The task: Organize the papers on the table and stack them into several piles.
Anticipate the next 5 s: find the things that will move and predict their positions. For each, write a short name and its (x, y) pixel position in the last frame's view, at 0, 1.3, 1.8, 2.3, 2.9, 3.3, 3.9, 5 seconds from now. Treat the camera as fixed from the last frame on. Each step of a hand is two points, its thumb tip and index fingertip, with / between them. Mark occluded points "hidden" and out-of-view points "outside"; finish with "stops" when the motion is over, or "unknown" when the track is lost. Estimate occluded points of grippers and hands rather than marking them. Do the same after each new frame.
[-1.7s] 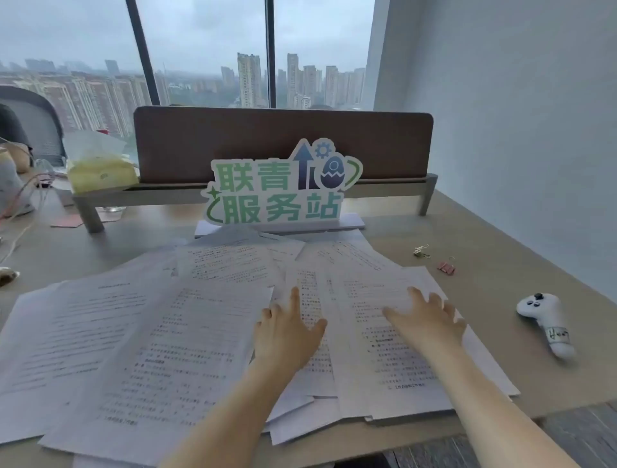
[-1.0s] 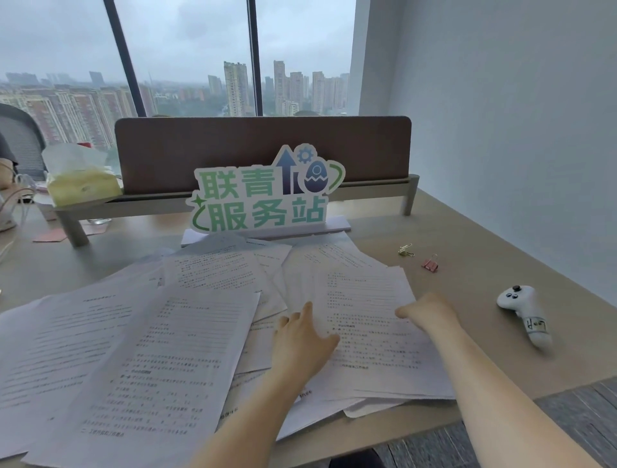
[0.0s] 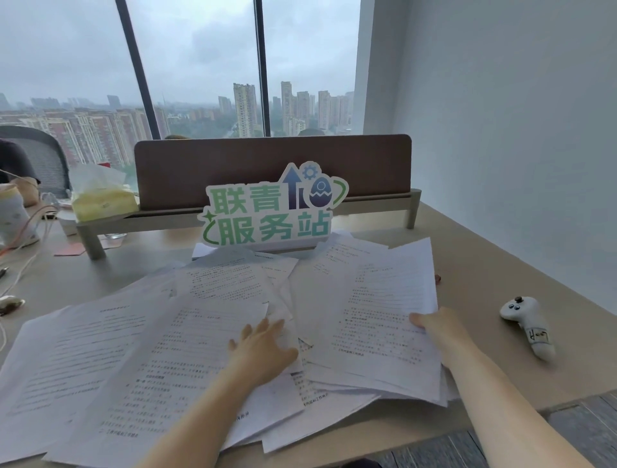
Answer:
stack of printed papers: (371, 314) (395, 257) (396, 239) (399, 240) (385, 260) (396, 281) (444, 343) (449, 342)
left hand: (293, 346)/(281, 313) (310, 238)/(274, 221) (303, 221)/(297, 224) (324, 233)/(332, 241) (347, 269)/(353, 270) (358, 279)/(364, 277) (404, 344)/(404, 336) (260, 356)/(229, 319)
right hand: (408, 320)/(412, 314) (461, 262)/(456, 259) (469, 246)/(462, 235) (439, 249)/(432, 238) (405, 274)/(403, 263) (434, 273)/(430, 266) (490, 337)/(480, 333) (318, 355)/(345, 340)

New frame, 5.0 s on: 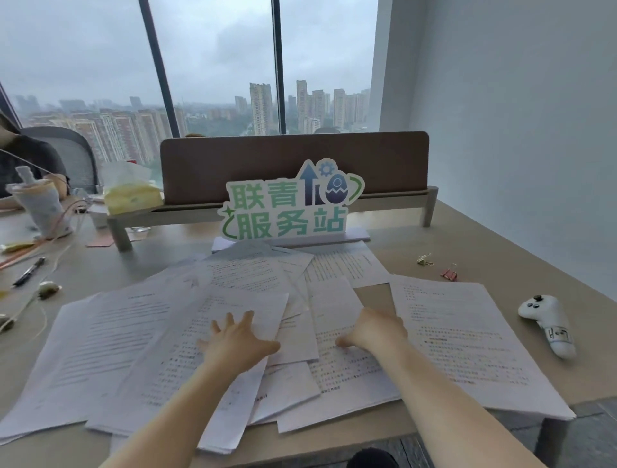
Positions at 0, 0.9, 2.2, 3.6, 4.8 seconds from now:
stack of printed papers: (198, 357) (194, 356) (285, 331) (344, 219) (357, 269)
left hand: (278, 342)/(249, 307) (256, 336)/(263, 338) (339, 320)/(331, 325) (299, 230)/(293, 238) (243, 308)/(246, 312)
right hand: (335, 344)/(361, 331) (336, 331)/(339, 327) (322, 294)/(325, 312) (389, 220)/(383, 210) (392, 278)/(386, 282)

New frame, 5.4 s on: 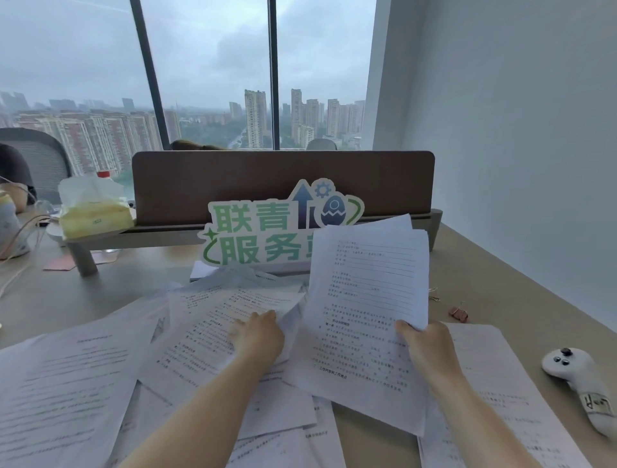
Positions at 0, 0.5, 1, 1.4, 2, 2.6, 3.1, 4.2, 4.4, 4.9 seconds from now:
stack of printed papers: (364, 318) (363, 323) (366, 330) (349, 350) (327, 369) (335, 327) (354, 306) (490, 413) (488, 420) (490, 421)
left hand: (269, 328)/(273, 320) (292, 327)/(264, 307) (252, 316)/(251, 313) (303, 315)/(308, 320) (339, 349)/(337, 333) (293, 270)/(298, 271) (315, 311)/(310, 308) (424, 395)/(423, 398) (429, 405)/(422, 402) (364, 374)/(355, 353)
right hand: (398, 323)/(393, 325) (399, 325)/(392, 325) (401, 334)/(396, 328) (378, 358)/(369, 348) (367, 372)/(364, 357) (387, 307)/(374, 301) (386, 331)/(382, 316) (521, 405)/(530, 412) (525, 407)/(530, 402) (437, 380)/(441, 358)

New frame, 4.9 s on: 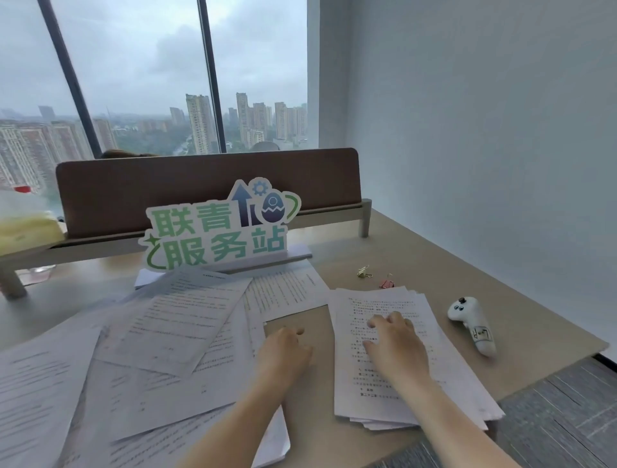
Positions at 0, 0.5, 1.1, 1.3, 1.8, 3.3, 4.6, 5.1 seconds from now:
stack of printed papers: (397, 355) (368, 334) stops
loose bundle of printed papers: (178, 347) (178, 347) (161, 347) (163, 342) (201, 315) (223, 303) (203, 295) (205, 315)
left hand: (307, 342)/(300, 327) (194, 344)/(173, 323) (187, 349)/(173, 336) (172, 346)/(168, 332) (159, 318)/(118, 317) (161, 318)/(160, 319) (193, 275)/(190, 274) (192, 319)/(192, 320)
right hand: (365, 337)/(369, 319) (252, 335)/(257, 338) (228, 345)/(230, 340) (224, 353)/(225, 350) (263, 326)/(263, 323) (274, 313)/(273, 301) (262, 263)/(263, 255) (275, 261)/(271, 261)

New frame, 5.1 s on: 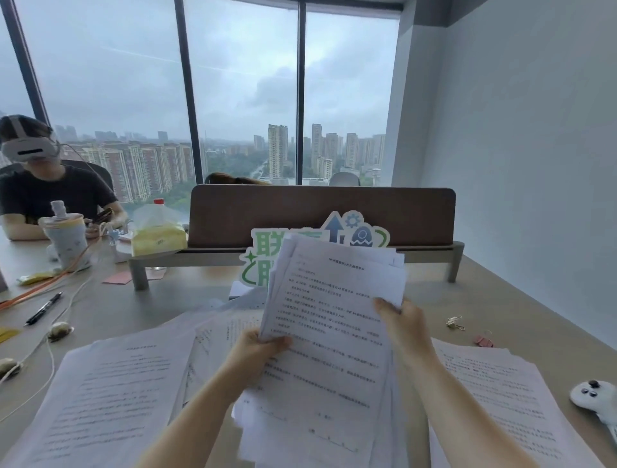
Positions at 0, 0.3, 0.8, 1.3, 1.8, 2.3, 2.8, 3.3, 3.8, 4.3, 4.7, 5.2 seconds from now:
loose bundle of printed papers: (326, 347) (285, 372) (247, 383) (238, 382) (232, 378) (232, 381) (237, 381) (233, 381) (227, 383) (227, 388) (235, 394) (255, 389)
pair of printed sheets: (359, 320) (359, 320) (334, 320) (330, 318) (354, 299) (378, 275) (301, 266) (261, 234) (232, 296) (249, 337) (267, 376) (294, 374)
left hand: (290, 342)/(290, 342) (251, 367)/(252, 370) (213, 377)/(214, 378) (206, 381)/(203, 384) (198, 381)/(195, 383) (196, 382)/(194, 381) (198, 383)/(199, 378) (197, 382)/(200, 380) (195, 380)/(201, 378) (194, 381)/(199, 379) (196, 381)/(202, 377) (210, 373)/(216, 369)
right hand: (376, 299)/(371, 298) (354, 343)/(348, 334) (339, 367)/(327, 342) (336, 334)/(334, 338) (372, 308)/(368, 302) (399, 276)/(395, 271) (332, 248)/(321, 240) (312, 216)/(315, 232) (291, 267)/(284, 270) (318, 320)/(306, 322) (340, 357)/(307, 360) (366, 355)/(341, 361)

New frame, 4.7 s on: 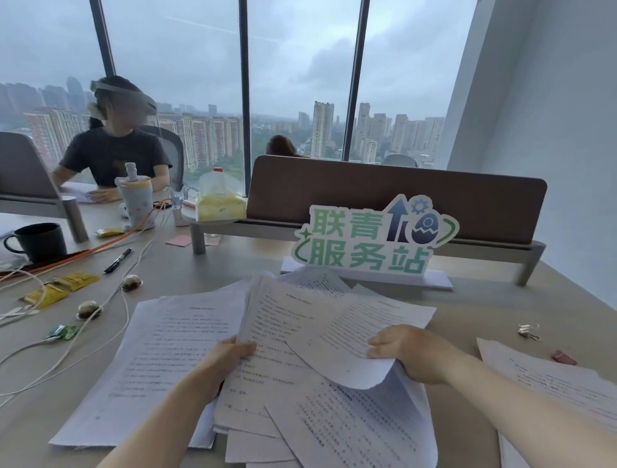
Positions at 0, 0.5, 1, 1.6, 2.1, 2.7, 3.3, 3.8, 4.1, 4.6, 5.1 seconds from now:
loose bundle of printed papers: (289, 367) (309, 366) (353, 385) (384, 387) (389, 388) (387, 380) (395, 367) (399, 295) (401, 264) (404, 291) (531, 370)
pair of printed sheets: (355, 362) (377, 365) (397, 381) (414, 388) (417, 384) (415, 370) (401, 354) (407, 271) (411, 240) (407, 287) (531, 370)
left hand: (254, 348)/(259, 345) (267, 343)/(272, 340) (321, 354)/(320, 349) (339, 360)/(337, 354) (332, 357)/(332, 352) (336, 354)/(335, 348) (358, 361)/(351, 347) (355, 300)/(349, 289) (346, 272)/(349, 263) (368, 305)/(368, 311) (468, 363)/(473, 354)
right hand: (399, 349)/(362, 346) (429, 350)/(400, 352) (432, 381)/(400, 381) (488, 388)/(482, 343) (496, 415)/(519, 413) (499, 361)/(502, 359) (446, 339)/(455, 324) (444, 290)/(442, 291) (446, 276)/(444, 261) (449, 303)/(443, 299) (594, 384)/(590, 381)

